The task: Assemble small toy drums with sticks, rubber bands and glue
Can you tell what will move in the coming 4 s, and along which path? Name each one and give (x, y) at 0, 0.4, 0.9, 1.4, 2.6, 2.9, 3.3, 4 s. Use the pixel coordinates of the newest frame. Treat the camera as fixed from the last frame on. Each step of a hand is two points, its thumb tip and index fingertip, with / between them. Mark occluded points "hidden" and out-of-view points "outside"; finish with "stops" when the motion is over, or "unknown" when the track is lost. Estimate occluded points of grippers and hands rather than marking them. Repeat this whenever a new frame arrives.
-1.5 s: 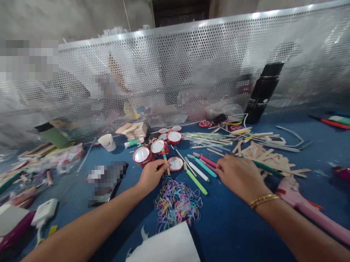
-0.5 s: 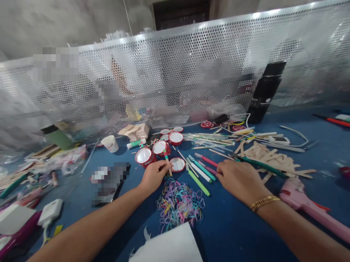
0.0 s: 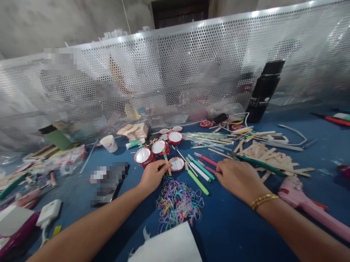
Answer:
right hand: (218, 171)/(220, 173) (218, 171)/(221, 173) (219, 170)/(222, 173) (217, 169)/(221, 173) (217, 166)/(221, 171) (210, 167)/(212, 171) (207, 173)/(210, 175) (212, 174)/(213, 176)

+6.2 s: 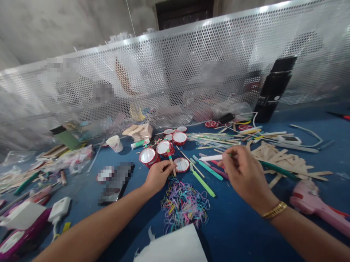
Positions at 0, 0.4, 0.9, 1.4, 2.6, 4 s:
white marker with green end: (214, 158) (208, 161) (190, 163) (184, 171) stops
right hand: (222, 154)/(224, 157) (207, 160)/(213, 162) (185, 161)/(187, 162) (181, 171)/(178, 169) stops

